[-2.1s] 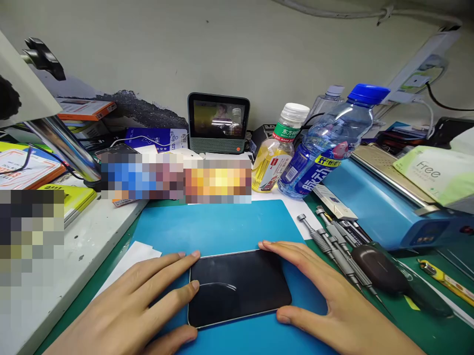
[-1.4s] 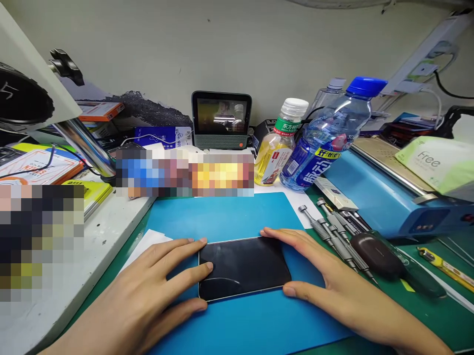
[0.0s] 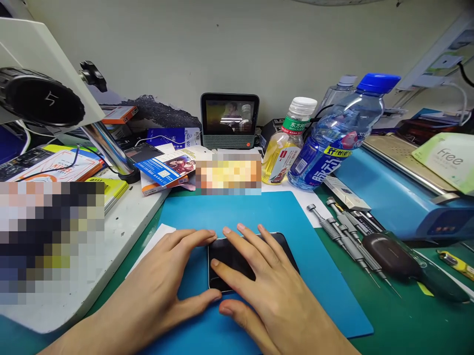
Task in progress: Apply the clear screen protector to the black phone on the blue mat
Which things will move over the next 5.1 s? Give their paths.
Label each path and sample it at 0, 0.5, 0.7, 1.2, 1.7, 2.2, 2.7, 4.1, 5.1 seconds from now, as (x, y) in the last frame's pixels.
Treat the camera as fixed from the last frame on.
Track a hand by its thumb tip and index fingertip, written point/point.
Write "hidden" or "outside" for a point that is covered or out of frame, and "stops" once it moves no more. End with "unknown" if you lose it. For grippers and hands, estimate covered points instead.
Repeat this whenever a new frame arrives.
left hand: (207, 280)/(212, 236) (212, 285)/(213, 237) (213, 284)/(213, 237) (213, 280)/(213, 235) (213, 284)/(214, 237) (208, 281)/(216, 237) (234, 312)/(239, 226) (228, 285)/(253, 241) (231, 283)/(246, 256)
right hand: (225, 295)/(211, 261) (257, 290)/(239, 260) (262, 293)/(248, 257) (280, 285)/(264, 252) (316, 275)/(298, 251) (305, 275)/(290, 243) (278, 241)/(281, 238) (249, 239)/(268, 235) (257, 226)/(266, 234)

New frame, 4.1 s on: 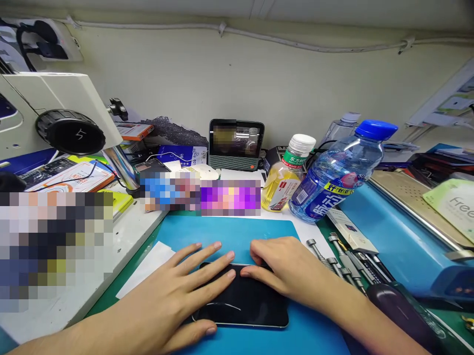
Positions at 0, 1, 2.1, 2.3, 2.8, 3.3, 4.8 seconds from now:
left hand: (212, 324)/(241, 277) (214, 323)/(234, 292) (214, 318)/(229, 294) (214, 320)/(229, 295) (213, 315)/(229, 290) (212, 318)/(225, 284) (205, 310)/(225, 263)
right hand: (240, 272)/(261, 269) (250, 258)/(259, 268) (262, 257)/(242, 255) (265, 257)/(242, 252) (260, 260)/(240, 251) (263, 255)/(244, 247) (256, 318)/(235, 258)

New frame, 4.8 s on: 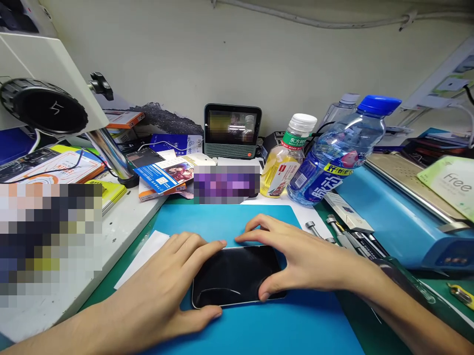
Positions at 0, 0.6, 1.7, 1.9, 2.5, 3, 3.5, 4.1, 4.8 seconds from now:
left hand: (207, 293)/(226, 246) (212, 295)/(227, 245) (214, 288)/(224, 240) (210, 281)/(225, 239) (204, 260)/(225, 242) (200, 250)/(221, 244) (198, 246)/(222, 242) (218, 289)/(227, 244) (220, 286)/(228, 247)
right hand: (259, 296)/(236, 241) (258, 299)/(236, 249) (254, 287)/(237, 250) (253, 290)/(238, 250) (251, 289)/(237, 249) (251, 267)/(234, 248) (251, 285)/(237, 249) (246, 300)/(235, 248) (263, 295)/(237, 248)

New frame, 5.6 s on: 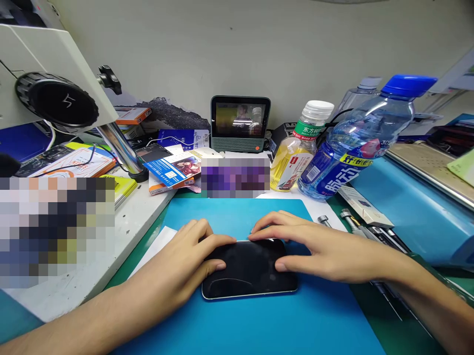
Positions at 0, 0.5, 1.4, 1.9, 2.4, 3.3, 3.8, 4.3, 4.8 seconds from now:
left hand: (221, 256)/(237, 242) (219, 260)/(235, 240) (219, 260)/(237, 240) (220, 256)/(237, 240) (222, 257)/(237, 241) (220, 255)/(232, 245) (220, 251)/(229, 245) (211, 251)/(231, 246) (215, 248)/(226, 250)
right hand: (274, 267)/(250, 243) (271, 282)/(249, 243) (268, 292)/(244, 241) (268, 293)/(245, 240) (252, 297)/(237, 230) (249, 287)/(227, 294) (239, 299)/(212, 296) (230, 329)/(209, 296) (238, 324)/(216, 303)

